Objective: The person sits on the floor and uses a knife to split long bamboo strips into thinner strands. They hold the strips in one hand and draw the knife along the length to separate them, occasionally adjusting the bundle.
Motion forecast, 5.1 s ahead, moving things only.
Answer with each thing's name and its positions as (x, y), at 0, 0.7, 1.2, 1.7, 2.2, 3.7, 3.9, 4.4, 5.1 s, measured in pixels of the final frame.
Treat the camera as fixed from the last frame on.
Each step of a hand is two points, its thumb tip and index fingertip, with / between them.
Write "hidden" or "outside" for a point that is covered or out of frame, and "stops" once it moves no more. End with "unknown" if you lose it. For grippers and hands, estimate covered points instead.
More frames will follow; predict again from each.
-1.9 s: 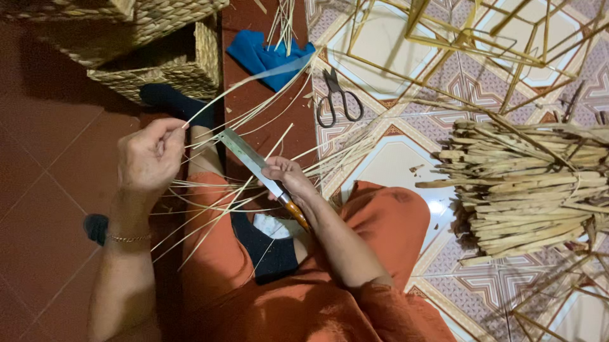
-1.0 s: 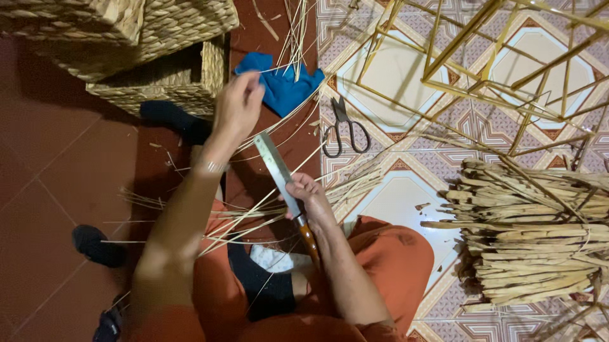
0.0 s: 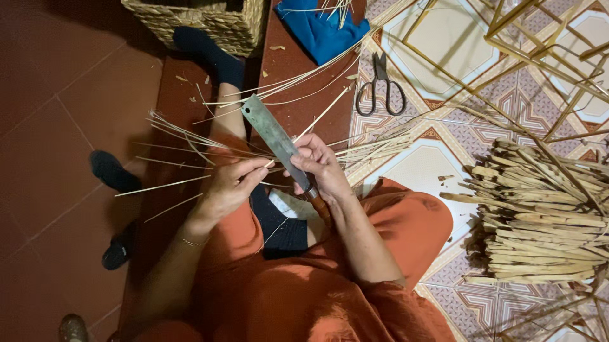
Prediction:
broad knife with wooden handle: (288, 155) (323, 135) (371, 130) (320, 152) (300, 167) (278, 172) (285, 163) (265, 184) (283, 161)
thin bamboo strip: (306, 131) (284, 158) (267, 153) (270, 158) (220, 167) (317, 125) (315, 126) (313, 132) (307, 148)
left hand: (265, 171)/(270, 163) (235, 192)/(244, 184) (213, 192)/(218, 185) (169, 155)/(167, 146) (226, 169)/(242, 158) (267, 187)/(273, 184) (263, 192)/(269, 188) (256, 202)/(261, 198) (220, 232)/(226, 233)
right hand: (294, 159)/(293, 149) (328, 140)/(331, 129) (369, 120)/(369, 111) (322, 146)/(315, 133) (303, 160)/(293, 144) (290, 177)/(285, 164) (294, 171)/(288, 156) (280, 185)/(278, 179) (298, 167)/(296, 159)

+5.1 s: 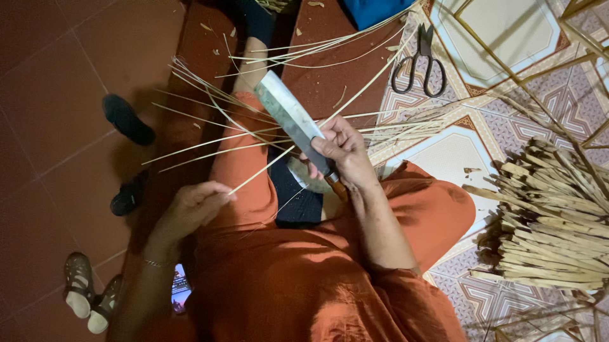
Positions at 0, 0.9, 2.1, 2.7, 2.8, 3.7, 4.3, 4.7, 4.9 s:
broad knife with wooden handle: (302, 131) (276, 153) (323, 120) (284, 148) (284, 147) (310, 127) (337, 114) (360, 105) (416, 103)
thin bamboo strip: (328, 120) (345, 104) (342, 114) (343, 106) (338, 109) (324, 127) (305, 141) (298, 146) (251, 145)
left hand: (226, 198)/(232, 200) (276, 156)/(279, 155) (226, 187)/(231, 188) (272, 167)/(276, 163) (271, 169)/(275, 165) (237, 192)/(240, 190) (215, 201)/(220, 201) (210, 201)/(215, 201) (188, 198)/(194, 198)
right hand: (317, 140)/(316, 130) (289, 159)/(290, 150) (332, 128)/(337, 122) (298, 154)/(299, 146) (301, 152)/(301, 144) (324, 138)/(327, 128) (345, 125)/(350, 119) (367, 116)/(373, 112) (421, 98)/(422, 100)

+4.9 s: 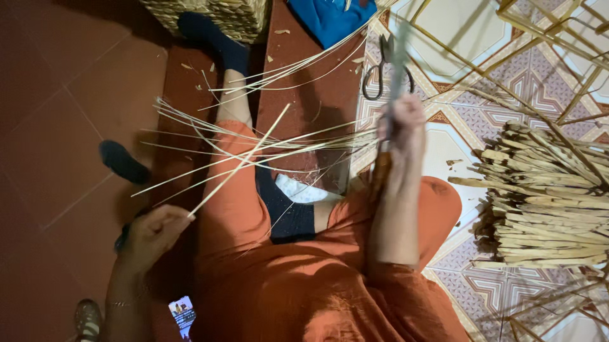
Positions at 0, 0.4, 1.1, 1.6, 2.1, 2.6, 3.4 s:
broad knife with wooden handle: (392, 103) (318, 129) (273, 162) (286, 145) (299, 133) (322, 120) (302, 137)
thin bamboo strip: (244, 161) (257, 148) (340, 101) (333, 109) (321, 124) (303, 146) (223, 211)
left hand: (188, 217)/(194, 217) (236, 172)/(244, 172) (270, 168)/(274, 174) (262, 181)/(266, 183) (246, 198)/(250, 197) (229, 213)/(236, 215) (244, 160)/(251, 166)
right hand: (395, 98)/(397, 99) (322, 130)/(312, 113) (286, 164)/(284, 157) (301, 151)/(299, 143) (313, 140)/(315, 135) (333, 126)/(336, 122) (315, 142)/(308, 117)

